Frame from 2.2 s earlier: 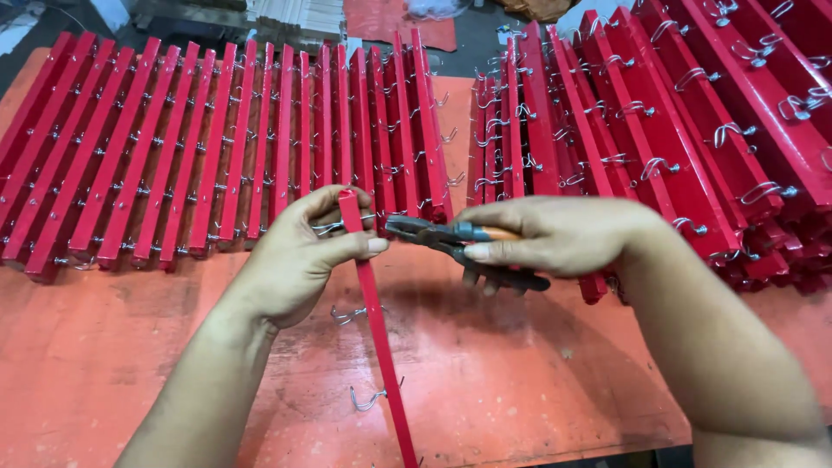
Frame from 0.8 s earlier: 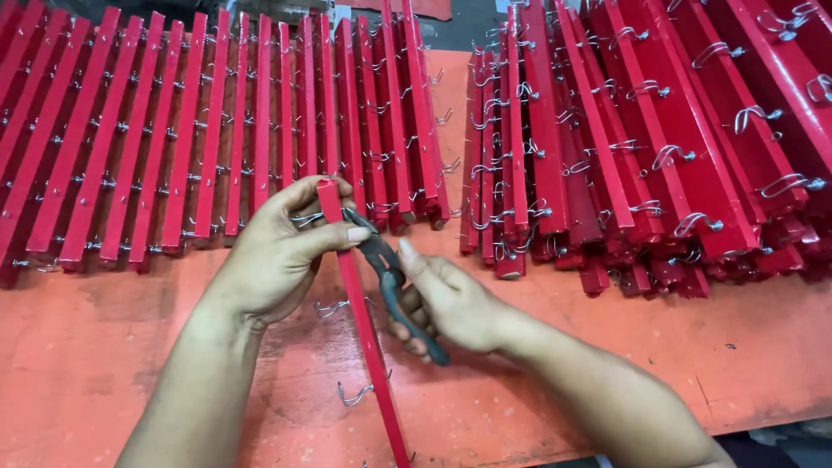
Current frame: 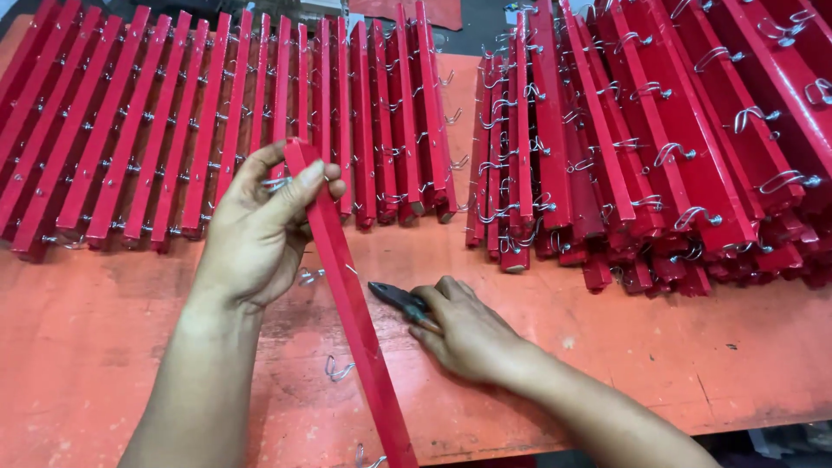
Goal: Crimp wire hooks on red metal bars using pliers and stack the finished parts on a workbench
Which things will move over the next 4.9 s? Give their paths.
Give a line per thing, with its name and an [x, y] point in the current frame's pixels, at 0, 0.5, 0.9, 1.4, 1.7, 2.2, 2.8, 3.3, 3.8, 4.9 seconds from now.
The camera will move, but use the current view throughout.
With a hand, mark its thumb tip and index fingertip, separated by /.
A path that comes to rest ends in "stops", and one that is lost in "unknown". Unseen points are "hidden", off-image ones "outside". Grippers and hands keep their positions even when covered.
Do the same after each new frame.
red bar with wire hooks: [351, 309] [344, 278] [305, 240] [280, 235] [239, 267] [305, 316] [357, 249] [366, 226] [381, 192] [347, 157]
left hand: [314, 173]/[298, 143] [275, 143]/[251, 104] [166, 144]/[100, 35] [224, 205]/[178, 129] [160, 258]/[146, 204] [216, 387]/[196, 357] [343, 347]/[327, 328] [367, 341]/[355, 323] [365, 314]/[370, 283] [359, 254]/[369, 241]
right hand: [413, 332]/[412, 299] [417, 314]/[417, 308] [397, 331]/[400, 337] [375, 298]/[403, 325] [363, 294]/[402, 314] [352, 278]/[392, 262] [336, 217]/[377, 159] [360, 213]/[393, 197] [384, 187]/[414, 174] [382, 257]/[381, 275]

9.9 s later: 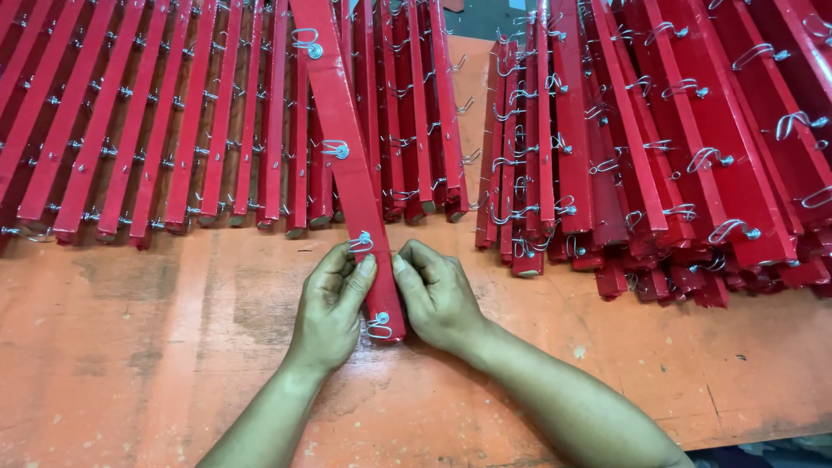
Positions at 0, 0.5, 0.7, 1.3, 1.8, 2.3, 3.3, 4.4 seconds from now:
red bar with wire hooks: [342, 153] [359, 138] [408, 96] [412, 86] [414, 83] [418, 96] stops
left hand: [369, 260]/[380, 241] [364, 253]/[386, 233] [359, 253]/[370, 224] [368, 260]/[376, 230] [374, 260]/[381, 235] [399, 288]/[406, 269] outside outside
right hand: [398, 258]/[397, 278] [383, 255]/[404, 252] [406, 190]/[432, 186] [393, 147]/[413, 135] [390, 157]/[412, 140] [415, 324]/[427, 300] outside outside

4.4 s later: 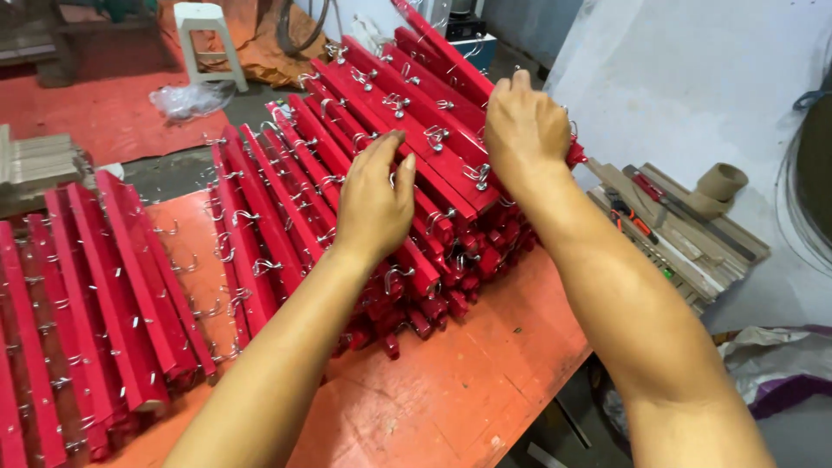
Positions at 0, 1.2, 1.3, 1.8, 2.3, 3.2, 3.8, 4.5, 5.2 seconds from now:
pliers with dark teal and orange handles: outside outside outside outside outside outside [222, 451] [219, 423] outside
red bar with wire hooks: [465, 73] [86, 406] [97, 439] outside outside outside outside outside outside
left hand: [409, 158]/[402, 134] [124, 448]/[92, 462] outside outside [12, 385]/[129, 368] outside/[78, 426] [26, 436]/[87, 449] [57, 435]/[88, 457] [55, 414]/[101, 431]
right hand: [514, 109]/[509, 111] [202, 357]/[212, 337] [153, 390]/[164, 389] outside outside outside outside/[227, 466] [205, 436]/[224, 444] [202, 456]/outside

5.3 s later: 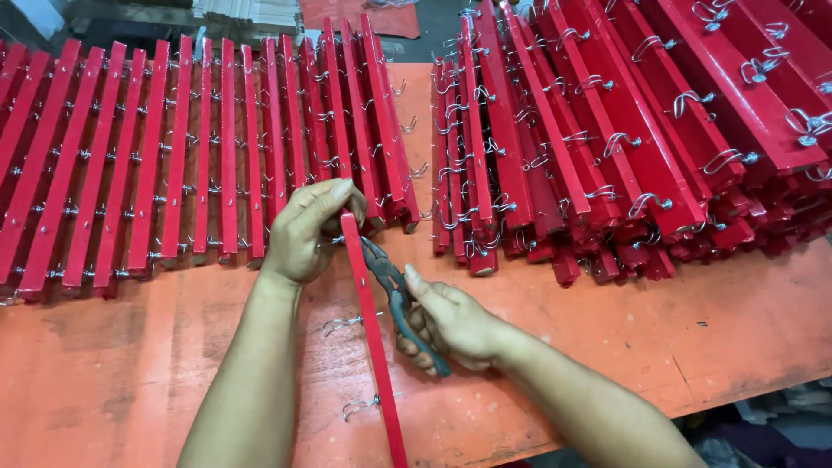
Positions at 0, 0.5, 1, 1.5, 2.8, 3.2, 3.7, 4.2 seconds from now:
pliers with dark teal and orange handles: [402, 299] [411, 299] [402, 290] [428, 287] [458, 308] [444, 318] [394, 344] [382, 327]
red bar with wire hooks: [373, 335] [392, 331] [387, 329] [384, 337] [393, 344] [381, 342] [369, 345] [362, 305]
left hand: [346, 182]/[363, 213] [281, 164]/[351, 172] [342, 220]/[369, 205] [379, 259]/[377, 231] [400, 276]/[395, 251] [379, 265]/[381, 246] [335, 228]/[355, 235] [220, 209]/[307, 199]
right hand: [408, 276]/[393, 324] [392, 323]/[392, 305] [388, 324]/[388, 302] [434, 294]/[429, 305] [471, 306]/[473, 327] [451, 300]/[469, 339] [406, 321]/[408, 367] [379, 365]/[373, 333]

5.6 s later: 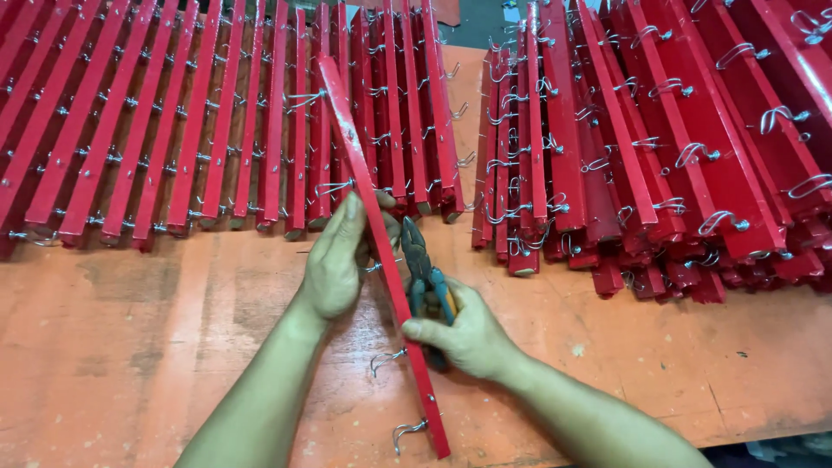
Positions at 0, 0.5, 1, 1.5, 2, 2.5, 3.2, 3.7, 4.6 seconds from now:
pliers with dark teal and orange handles: [428, 283] [482, 284] [474, 276] [473, 290] [426, 313] [442, 286] [510, 252] [540, 250] [468, 287]
red bar with wire hooks: [385, 260] [384, 257] [384, 256] [385, 258] [376, 251] [375, 253] [484, 266] [546, 247] [442, 286]
left hand: [349, 205]/[390, 204] [388, 217]/[396, 210] [405, 236]/[397, 214] [396, 231]/[392, 216] [371, 204]/[378, 210] [339, 193]/[361, 203] [437, 254]/[454, 261] [493, 305]/[518, 354] [399, 241]/[405, 239]
right hand: [403, 325]/[414, 300] [484, 292]/[482, 312] [477, 278]/[481, 298] [464, 271]/[485, 312] [434, 293]/[433, 336] [427, 319]/[426, 292] [499, 299]/[482, 245] [554, 271]/[516, 236] [435, 328]/[454, 312]

